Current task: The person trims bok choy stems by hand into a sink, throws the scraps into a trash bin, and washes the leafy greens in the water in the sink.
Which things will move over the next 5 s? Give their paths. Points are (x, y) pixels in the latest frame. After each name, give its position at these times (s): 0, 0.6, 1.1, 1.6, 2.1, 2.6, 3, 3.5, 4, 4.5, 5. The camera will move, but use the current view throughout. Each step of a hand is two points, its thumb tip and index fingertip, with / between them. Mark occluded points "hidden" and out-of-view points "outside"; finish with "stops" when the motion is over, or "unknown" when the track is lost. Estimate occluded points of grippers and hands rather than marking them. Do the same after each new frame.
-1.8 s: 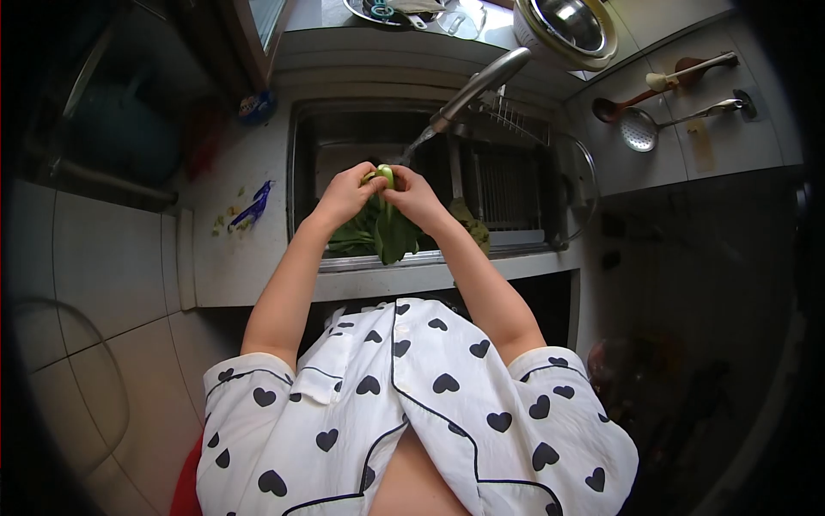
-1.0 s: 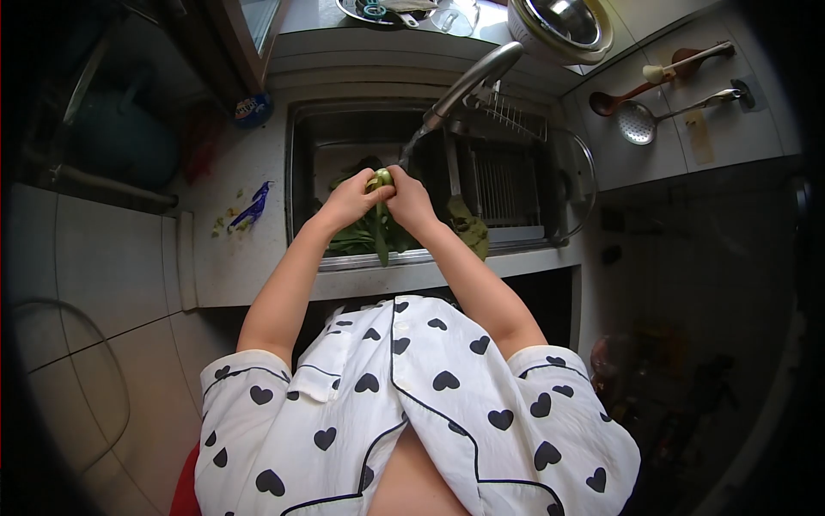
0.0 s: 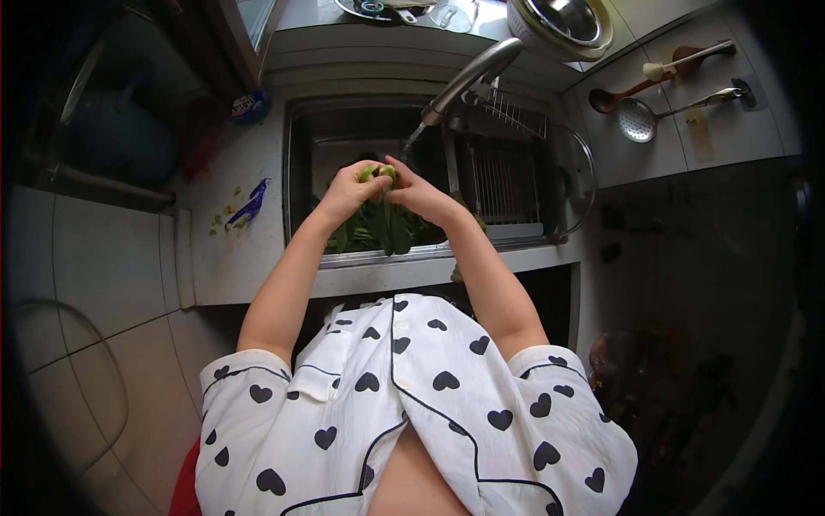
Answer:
green bok choy: (391, 204) (379, 204) (388, 189) (391, 199) (402, 189) (399, 196) (412, 194) (450, 201) (454, 203) (451, 193) (445, 194)
left hand: (389, 179)/(386, 175) (384, 187)/(371, 189) (375, 171)/(372, 180) (386, 174)/(381, 173) (375, 187)/(365, 180) (395, 175)/(390, 178) (392, 195)/(383, 191) (430, 176)/(423, 180) (431, 183)/(427, 171) (443, 177)/(446, 170) (439, 189)/(430, 184)
right hand: (381, 195)/(389, 157) (384, 194)/(378, 180) (387, 178)/(386, 168) (387, 182)/(386, 184) (399, 179)/(408, 179) (392, 188)/(399, 186) (414, 187)/(415, 183) (442, 192)/(441, 195) (442, 193)/(440, 195) (444, 179)/(442, 188) (445, 186)/(442, 187)

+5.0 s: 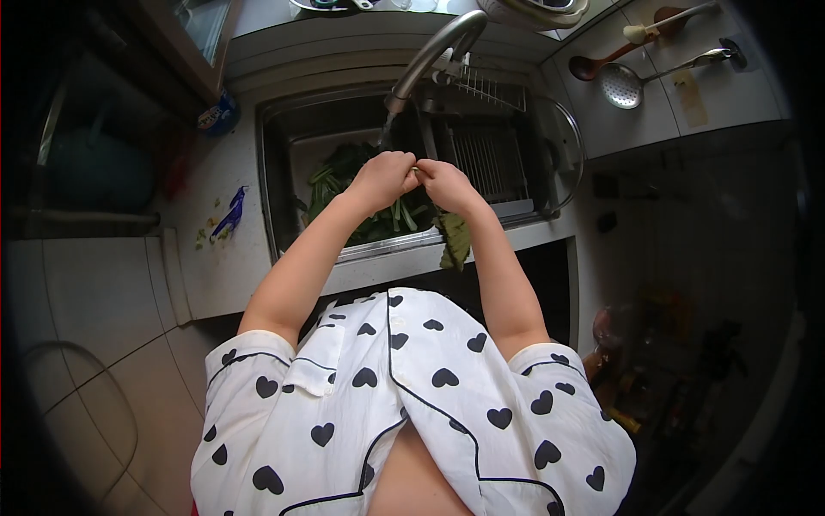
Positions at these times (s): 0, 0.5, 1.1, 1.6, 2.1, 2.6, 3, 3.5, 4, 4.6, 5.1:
green bok choy: (421, 182) (411, 182) (405, 190) hidden hidden hidden hidden hidden hidden hidden hidden
green bok choy: hidden hidden hidden hidden (325, 183) (323, 177) (356, 181) (392, 189) (405, 185) (412, 182) (428, 185)
bok choy stem scraps: hidden (399, 171) (372, 187) (328, 199) (304, 202) (303, 175) hidden hidden hidden hidden hidden
left hand: (413, 177)/(404, 173) (399, 164)/(404, 174) (371, 176)/(379, 176) (323, 191)/(329, 188) (301, 193)/(302, 190) (317, 167)/(311, 162) (350, 170)/(340, 168) (353, 167)/(347, 174) (370, 160)/(380, 162) (406, 167)/(397, 166) (400, 157)/(397, 160)
right hand: (420, 173)/(418, 175) (412, 164)/(410, 170) (407, 175)/(408, 167) (344, 188)/(342, 180) (324, 184)/(320, 174) (319, 173)/(324, 165) (351, 175)/(354, 171) (385, 180)/(386, 174) (401, 174)/(402, 166) (408, 172)/(411, 167) (420, 167)/(417, 164)

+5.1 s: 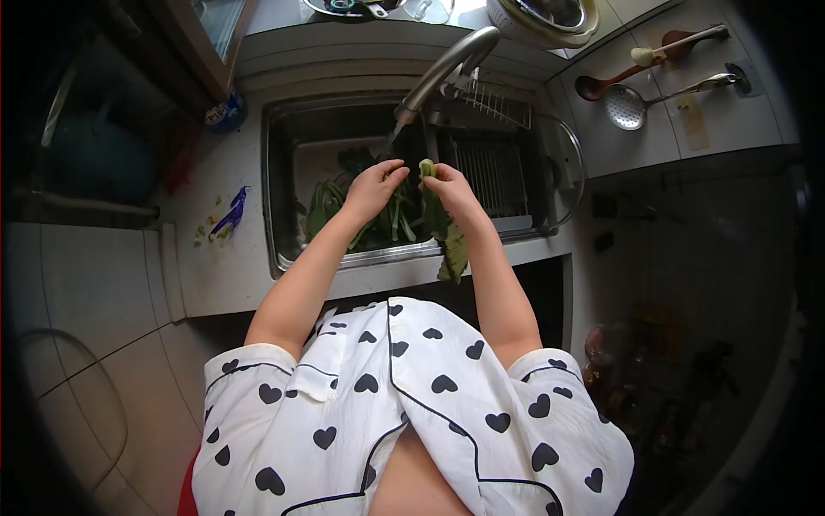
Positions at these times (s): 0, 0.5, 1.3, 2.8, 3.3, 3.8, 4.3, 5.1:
left hand: (405, 168)/(402, 171) (406, 183)/(401, 175) (411, 183)/(402, 184) (428, 184)/(425, 176) (418, 194)/(411, 194) (403, 186)/(405, 194) (347, 198)/(354, 201) (289, 207)/(293, 204)
right hand: (423, 179)/(420, 176) (433, 180)/(436, 180) (419, 185)/(419, 182) (434, 184)/(434, 185) (424, 190)/(423, 188) (422, 177)/(420, 171) (362, 196)/(362, 188) (309, 202)/(314, 195)

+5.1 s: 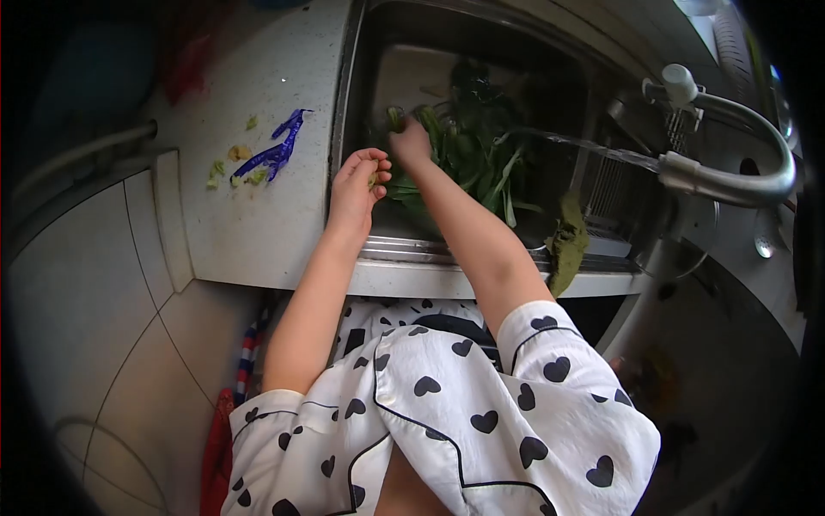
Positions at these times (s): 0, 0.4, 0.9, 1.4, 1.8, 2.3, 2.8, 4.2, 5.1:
green bok choy: (401, 132) (467, 180) (569, 213) (585, 243) (596, 227) (585, 233) (591, 227) (576, 229) hidden
bok choy stem scraps: (374, 179) (435, 162) hidden hidden hidden hidden hidden hidden (403, 195)
left hand: (376, 160)/(383, 156) (466, 159)/(460, 151) (570, 212)/(561, 197) (604, 226)/(599, 213) (589, 217)/(584, 201) (606, 219)/(585, 209) (588, 227)/(573, 217) (584, 210)/(578, 216) (405, 166)/(416, 169)
right hand: (392, 134)/(400, 124) (467, 176)/(464, 162) (573, 205)/(576, 199) (592, 227)/(586, 217) (603, 214)/(602, 209) (588, 230)/(592, 210) (597, 221)/(592, 212) (585, 214)/(579, 216) (441, 151)/(441, 139)

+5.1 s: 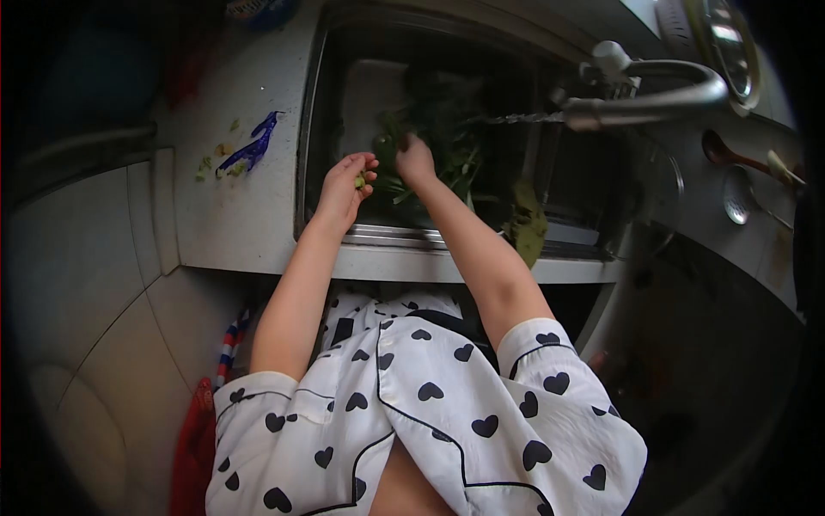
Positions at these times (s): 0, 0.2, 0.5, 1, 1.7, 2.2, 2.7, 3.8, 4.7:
green bok choy: hidden (389, 129) (384, 140) (442, 172) (507, 192) (522, 199) (517, 196) (527, 191) (522, 207)
left hand: (361, 156)/(371, 159) (355, 162)/(365, 159) (356, 155)/(362, 153) (431, 151)/(424, 145) (503, 169)/(498, 172) (534, 191)/(525, 173) (515, 195)/(504, 184) (521, 188)/(511, 176) (525, 189)/(519, 173)
right hand: (399, 149)/(400, 139) (385, 128)/(392, 119) (373, 137)/(382, 122) (440, 159)/(444, 139) (519, 179)/(521, 165) (527, 194)/(538, 155) (529, 182)/(528, 165) (528, 183)/(531, 167) (524, 191)/(525, 172)

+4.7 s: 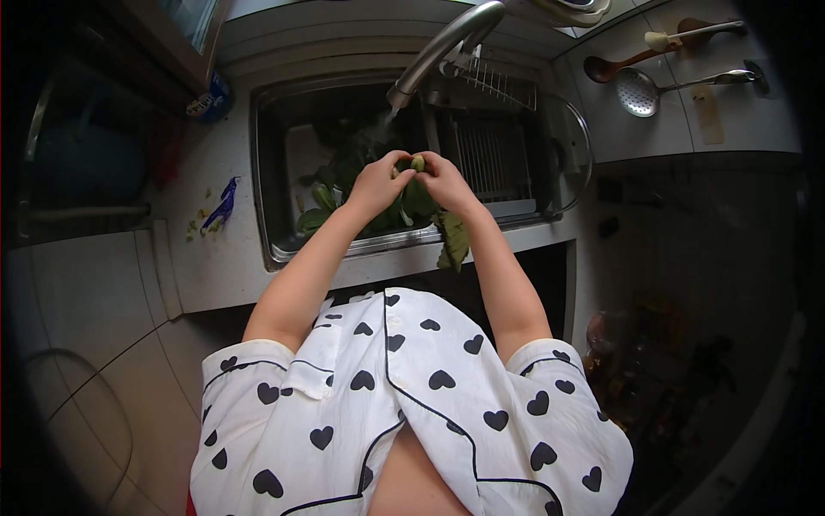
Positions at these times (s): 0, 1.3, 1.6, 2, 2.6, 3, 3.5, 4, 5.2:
bok choy stem scraps: hidden hidden hidden hidden hidden (401, 166) (377, 179) (322, 203) (320, 166)
left hand: (408, 170)/(403, 162) (410, 169)/(402, 169) (404, 174)/(395, 172) (406, 168)/(400, 160) (409, 174)/(402, 170) (407, 169)/(399, 169) (384, 165)/(389, 169) (320, 186)/(323, 184) (342, 164)/(333, 152)
right hand: (416, 175)/(414, 162) (404, 177)/(407, 163) (411, 176)/(409, 166) (422, 169)/(419, 163) (420, 173)/(417, 171) (412, 168)/(411, 168) (415, 166)/(419, 155) (344, 186)/(343, 183) (338, 164)/(342, 153)

